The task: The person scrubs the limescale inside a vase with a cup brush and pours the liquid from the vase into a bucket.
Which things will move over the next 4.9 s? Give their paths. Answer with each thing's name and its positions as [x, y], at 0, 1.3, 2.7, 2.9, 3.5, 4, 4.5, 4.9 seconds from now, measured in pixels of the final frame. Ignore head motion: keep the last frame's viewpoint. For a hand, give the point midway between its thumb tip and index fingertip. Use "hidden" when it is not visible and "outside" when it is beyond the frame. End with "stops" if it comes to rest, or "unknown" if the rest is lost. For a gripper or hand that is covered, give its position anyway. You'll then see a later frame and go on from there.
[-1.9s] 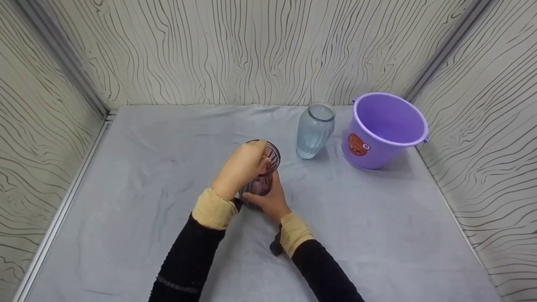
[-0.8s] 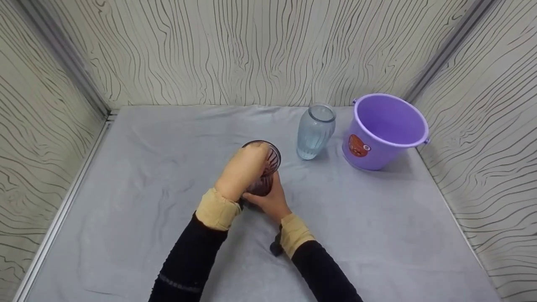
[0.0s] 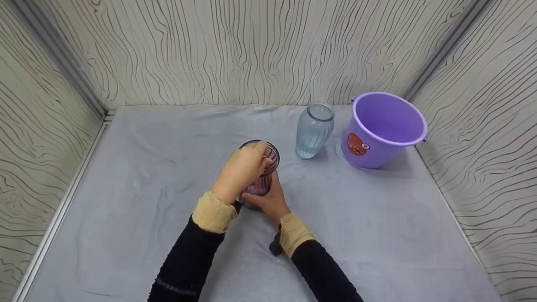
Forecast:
pink-handled cup brush with white sponge head: [259, 177] [256, 162] [232, 147] [227, 145] [219, 147] [217, 147] [215, 149] [210, 151]
left hand: [274, 163] [266, 150] [215, 133] [203, 133] [184, 139] [179, 147] [182, 157] [184, 166]

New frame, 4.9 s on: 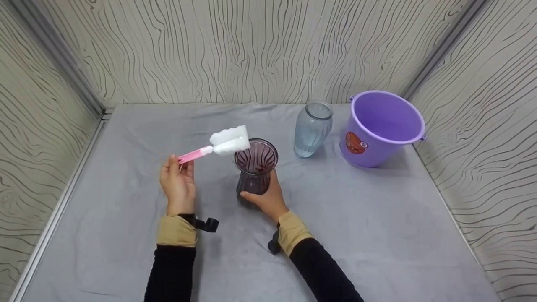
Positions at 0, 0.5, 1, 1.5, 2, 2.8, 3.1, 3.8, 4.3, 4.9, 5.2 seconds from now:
pink-handled cup brush with white sponge head: [208, 149] [203, 150] [195, 150] [189, 153] [186, 157] [185, 161] stops
left hand: [182, 165] [178, 171] [171, 177] [167, 176] [165, 176] [163, 185] [166, 186] [163, 189] [165, 185] [222, 171] [248, 176]

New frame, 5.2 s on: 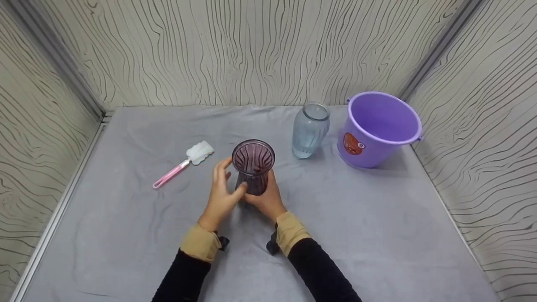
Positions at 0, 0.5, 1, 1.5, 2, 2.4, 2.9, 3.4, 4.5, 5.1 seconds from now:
purple ribbed glass vase: [253, 174] [253, 173] [253, 173] [253, 173] [263, 174] [279, 170] [299, 160] [319, 147] [340, 139] [340, 138]
left hand: [246, 177] [260, 178] [262, 177] [263, 178] [272, 180] [289, 177] [307, 166] [323, 153] [324, 166] [324, 165]
right hand: [258, 185] [259, 183] [259, 184] [261, 190] [267, 194] [279, 190] [292, 186] [309, 173] [331, 157] [346, 141]

